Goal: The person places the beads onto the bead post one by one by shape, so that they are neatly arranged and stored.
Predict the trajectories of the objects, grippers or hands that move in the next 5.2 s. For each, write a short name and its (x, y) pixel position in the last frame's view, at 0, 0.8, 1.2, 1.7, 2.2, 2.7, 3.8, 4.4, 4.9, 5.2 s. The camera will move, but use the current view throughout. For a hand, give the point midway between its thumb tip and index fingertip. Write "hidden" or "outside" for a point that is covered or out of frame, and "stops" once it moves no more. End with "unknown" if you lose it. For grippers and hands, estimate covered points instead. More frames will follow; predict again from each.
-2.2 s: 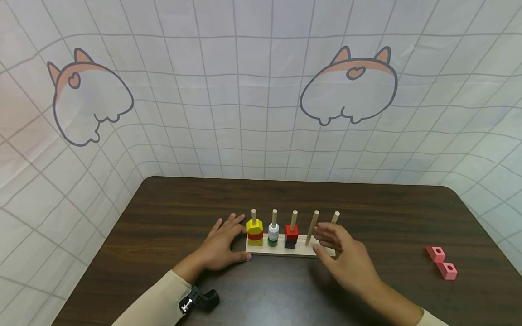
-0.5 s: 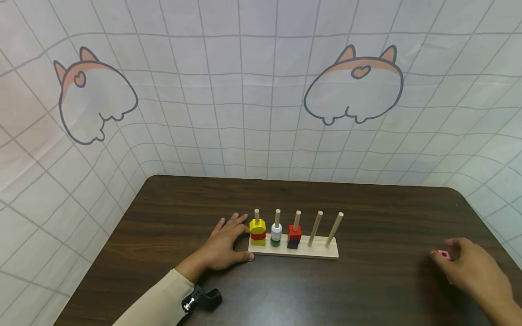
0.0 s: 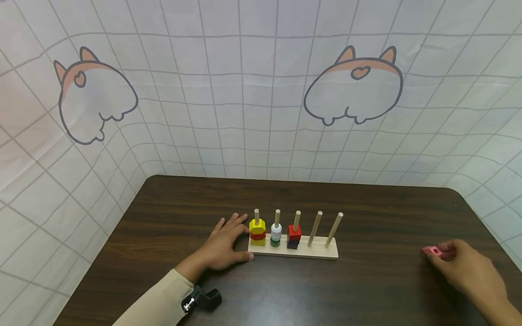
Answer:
pink trapezoid bead: (432, 252) (383, 218) (368, 211) (357, 207) (342, 206) (327, 206) (317, 221) (312, 231) (311, 237) (309, 242)
right hand: (426, 246) (380, 219) (365, 212) (356, 208) (342, 208) (328, 208) (318, 220) (314, 230) (312, 236) (311, 238)

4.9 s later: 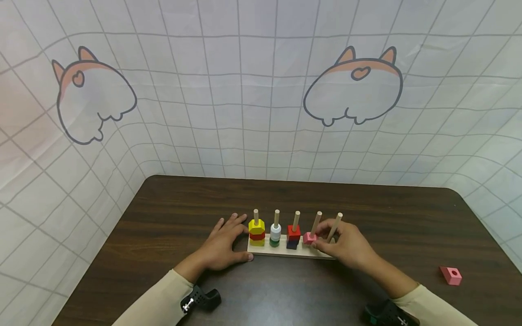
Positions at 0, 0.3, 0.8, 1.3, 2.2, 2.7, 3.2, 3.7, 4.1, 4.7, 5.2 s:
pink trapezoid bead: (452, 275) (452, 275) (452, 275) (452, 275) (452, 275) (452, 275) (449, 274) (422, 260) (394, 245) (369, 224) (361, 215)
right hand: (312, 237) (311, 239) (311, 240) (335, 238) (414, 251) (437, 269) (437, 266) (415, 256) (390, 243) (366, 224) (359, 215)

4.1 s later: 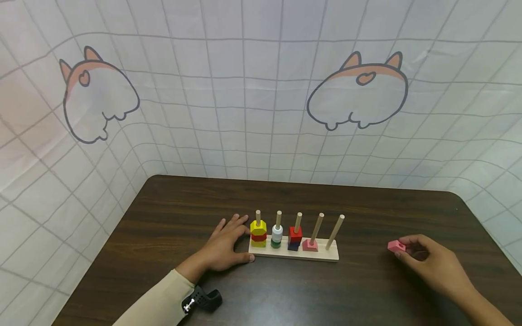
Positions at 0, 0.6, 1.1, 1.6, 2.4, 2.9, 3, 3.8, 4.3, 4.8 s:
pink trapezoid bead: (396, 246) (372, 225) (363, 215) (354, 211) (331, 211) (323, 212) (321, 213) (317, 225) (313, 235) (310, 241)
right hand: (392, 245) (368, 226) (360, 217) (352, 212) (330, 213) (322, 214) (320, 215) (318, 224) (314, 235) (311, 240)

